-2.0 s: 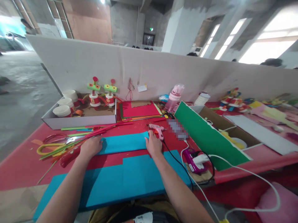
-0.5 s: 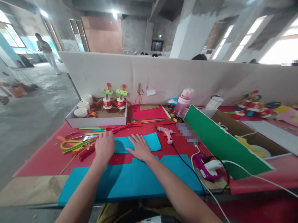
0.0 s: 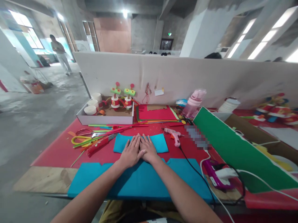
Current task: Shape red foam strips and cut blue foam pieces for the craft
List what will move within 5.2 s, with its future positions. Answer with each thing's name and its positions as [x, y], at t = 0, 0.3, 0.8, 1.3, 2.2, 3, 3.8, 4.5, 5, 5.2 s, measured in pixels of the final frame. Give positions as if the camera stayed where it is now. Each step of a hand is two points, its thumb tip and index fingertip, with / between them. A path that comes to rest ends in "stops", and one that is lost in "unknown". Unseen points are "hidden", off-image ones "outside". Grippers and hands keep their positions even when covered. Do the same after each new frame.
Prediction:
left hand: [144, 151]/[141, 138] [132, 149]/[127, 138] [132, 145]/[136, 137] [136, 146]/[135, 136] [151, 143]/[152, 134] [124, 149]/[125, 139] [123, 150]/[125, 139] [118, 149]/[122, 142] [101, 144]/[103, 140] [98, 143]/[101, 140]
right hand: [136, 147]/[134, 137] [132, 148]/[135, 136] [133, 148]/[135, 136] [139, 146]/[139, 135] [152, 144]/[149, 137] [148, 145]/[150, 135] [149, 145]/[151, 135] [133, 144]/[136, 133] unknown

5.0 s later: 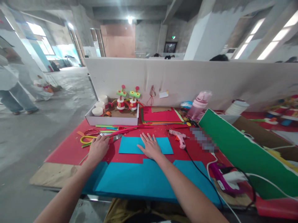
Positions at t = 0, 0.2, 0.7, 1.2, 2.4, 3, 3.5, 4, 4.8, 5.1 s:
blue foam strip: [146, 146] [146, 146] [146, 146] [146, 146] [146, 146] [146, 146] [150, 142] stops
red utility knife: [107, 143] [108, 142] [107, 142] [103, 151] [105, 143] [102, 152] [110, 145] stops
left hand: [108, 143]/[110, 140] [105, 143]/[108, 139] [105, 142]/[109, 138] [103, 151]/[109, 149] [104, 141]/[108, 138] [101, 151]/[108, 148] [112, 144]/[117, 141] [109, 145]/[119, 139] [107, 147]/[118, 142] [108, 147]/[118, 142]

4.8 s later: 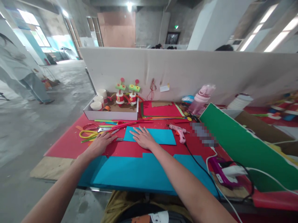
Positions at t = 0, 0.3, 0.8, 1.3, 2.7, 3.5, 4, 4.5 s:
red utility knife: [109, 141] [110, 141] [112, 142] [114, 142] [113, 142] [118, 144] [122, 144] [124, 145]
left hand: [106, 142]/[117, 136] [107, 141]/[117, 136] [109, 143]/[119, 138] [111, 144]/[120, 139] [113, 143]/[118, 140] [116, 145]/[122, 142] [120, 145]/[125, 142] [123, 145]/[128, 142]

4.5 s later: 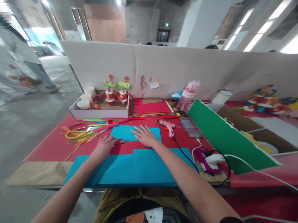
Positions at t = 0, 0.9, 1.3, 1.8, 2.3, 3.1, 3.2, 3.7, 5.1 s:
red utility knife: [115, 143] [120, 143] [123, 142] [128, 142] [131, 144] [128, 141] [129, 141] [133, 142] [139, 143]
left hand: [113, 143]/[119, 140] [119, 144]/[124, 140] [122, 143]/[126, 139] [125, 144]/[131, 140] [128, 144]/[134, 141] [127, 143]/[131, 139] [128, 143]/[132, 139] [131, 144]/[135, 140] [137, 143]/[141, 140]
right hand: [135, 136]/[131, 130] [138, 134]/[134, 130] [147, 137]/[142, 132] [147, 137]/[142, 132] [147, 137]/[142, 132] [150, 134]/[147, 131] [152, 138]/[149, 134] [155, 140]/[150, 135] [155, 139]/[149, 135]

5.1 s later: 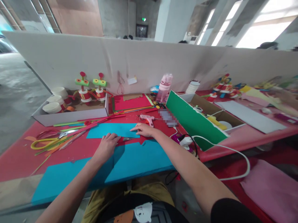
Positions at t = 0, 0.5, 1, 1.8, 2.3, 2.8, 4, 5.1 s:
red utility knife: [120, 140] [124, 140] [125, 142] [81, 123] stops
left hand: [117, 141]/[122, 137] [121, 141]/[125, 137] [119, 144]/[125, 140] [83, 125]/[90, 119] [106, 131]/[109, 126] [108, 137]/[111, 128] [108, 137]/[112, 129] [110, 137]/[112, 134]
right hand: [137, 134]/[130, 131] [137, 134]/[130, 131] [137, 134]/[131, 131] [120, 126]/[118, 127] [120, 126]/[118, 126] [125, 121]/[123, 122] [128, 120]/[126, 120] [124, 125]/[123, 129]

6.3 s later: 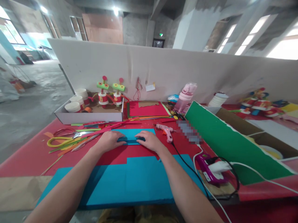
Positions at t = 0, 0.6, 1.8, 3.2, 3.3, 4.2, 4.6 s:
blue foam strip: [131, 137] [133, 136] [134, 133] [128, 141] stops
left hand: [125, 142]/[125, 138] [127, 137]/[130, 130] [124, 135]/[122, 133] [119, 138]/[118, 141] [119, 138]/[119, 139] [124, 142]/[126, 145] [123, 140]/[120, 142]
right hand: [136, 141]/[134, 138] [139, 135]/[138, 135] [151, 132]/[147, 128] [136, 140]/[137, 138] stops

